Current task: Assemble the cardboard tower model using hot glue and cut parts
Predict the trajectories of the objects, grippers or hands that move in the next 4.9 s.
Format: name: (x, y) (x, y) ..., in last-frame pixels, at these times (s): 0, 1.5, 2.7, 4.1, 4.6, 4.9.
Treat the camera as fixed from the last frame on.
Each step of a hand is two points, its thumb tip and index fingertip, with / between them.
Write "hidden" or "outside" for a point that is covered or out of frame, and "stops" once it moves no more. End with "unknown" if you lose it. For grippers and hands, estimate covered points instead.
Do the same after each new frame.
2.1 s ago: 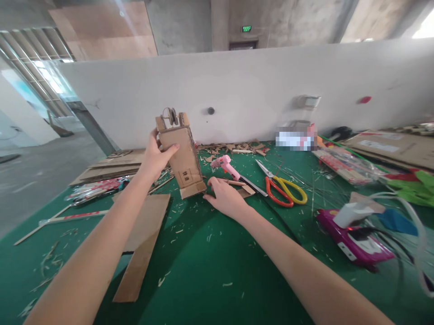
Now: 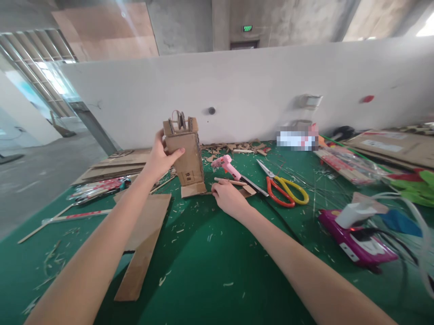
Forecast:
cardboard tower model: (186, 156) (187, 156) (169, 146) (188, 158) stops
thin cardboard strip: (211, 193) (215, 196) (212, 187) (212, 180) (212, 180) (223, 189)
left hand: (184, 149)/(172, 129) (185, 153)/(169, 128) (157, 135)/(155, 133) (188, 155)/(176, 131) (184, 158)/(170, 128) (175, 148)/(153, 116)
right hand: (215, 192)/(212, 194) (228, 191)/(224, 192) (208, 188)/(204, 185) (218, 191)/(212, 187) (217, 191)/(209, 186) (241, 193)/(235, 184)

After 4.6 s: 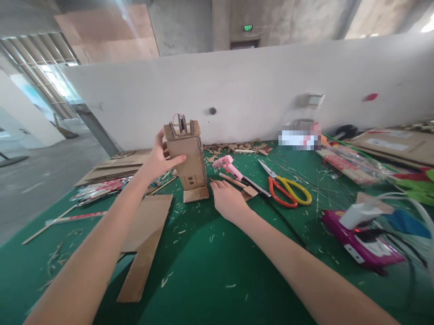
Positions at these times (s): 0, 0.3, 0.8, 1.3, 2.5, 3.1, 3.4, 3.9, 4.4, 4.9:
small rectangular cardboard piece: hidden hidden (241, 184) (212, 186) (197, 195) (201, 191) (217, 181) (215, 177) (196, 191) (190, 192)
thin cardboard strip: (213, 181) (225, 190) (225, 190) (225, 190) (225, 190) hidden hidden hidden hidden hidden
left hand: (185, 159)/(170, 129) (176, 149)/(154, 118) (185, 160)/(175, 135) (192, 161)/(177, 129) (193, 162)/(180, 135) (191, 162)/(178, 134) (190, 162)/(177, 132) (183, 161)/(170, 125) (198, 193)/(196, 193) (191, 194)/(187, 196)
right hand: (218, 192)/(211, 187) (242, 194)/(237, 185) (243, 188)/(239, 187) (207, 191)/(204, 190) (197, 201)/(199, 197) (204, 196)/(204, 194) (220, 186)/(221, 183) (219, 182)/(218, 181) (204, 202)/(201, 206) (226, 168)/(233, 165)

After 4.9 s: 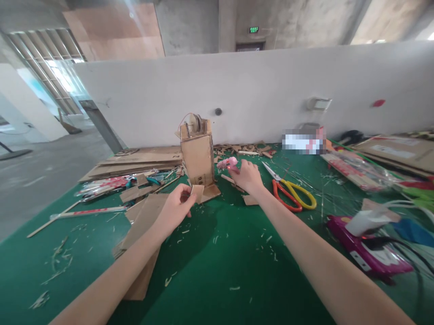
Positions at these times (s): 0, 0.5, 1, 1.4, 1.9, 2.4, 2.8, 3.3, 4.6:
pink hot glue gun: (230, 165) (245, 159) (221, 197) (222, 196) stops
right hand: (232, 169)/(239, 166) (241, 167)/(246, 165) (218, 204)/(214, 200) (218, 204)/(212, 197) (219, 203)/(213, 198) (219, 203)/(215, 201) (219, 203)/(215, 201) (219, 202)/(215, 202) (219, 201)/(218, 204)

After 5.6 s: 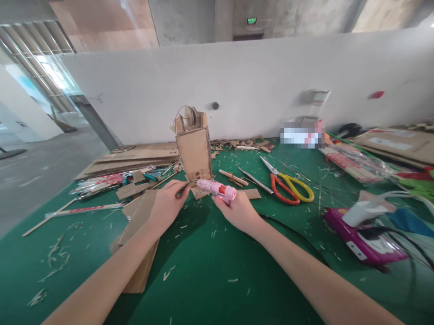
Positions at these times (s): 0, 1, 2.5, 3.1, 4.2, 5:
right hand: (215, 198)/(214, 200) (213, 200)/(212, 202) (217, 195)/(211, 187) (215, 200)/(211, 200) stops

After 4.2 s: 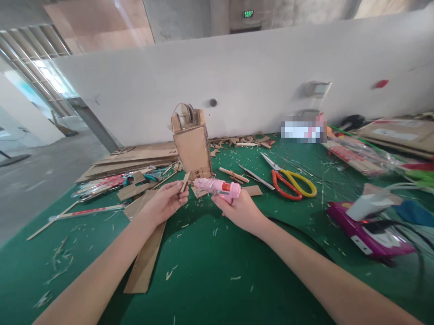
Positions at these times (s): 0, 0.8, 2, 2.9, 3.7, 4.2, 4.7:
right hand: (214, 197)/(210, 196) (215, 196)/(213, 197) (211, 201)/(207, 196) stops

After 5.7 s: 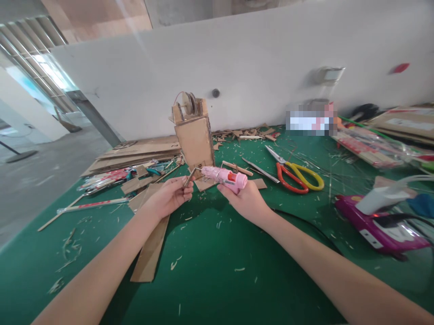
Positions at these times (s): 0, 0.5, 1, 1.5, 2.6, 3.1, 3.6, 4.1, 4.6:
pink hot glue gun: (226, 178) (223, 182) (226, 178) (226, 178) (227, 178) (225, 179) (225, 180) (224, 180) (245, 155)
right hand: (220, 187)/(218, 185) (218, 191)/(213, 182) (220, 186)/(219, 188) (220, 187)/(220, 189) (221, 187)/(219, 190) (220, 187)/(218, 188) (219, 190)/(221, 195) (219, 190)/(218, 192) (241, 165)/(239, 170)

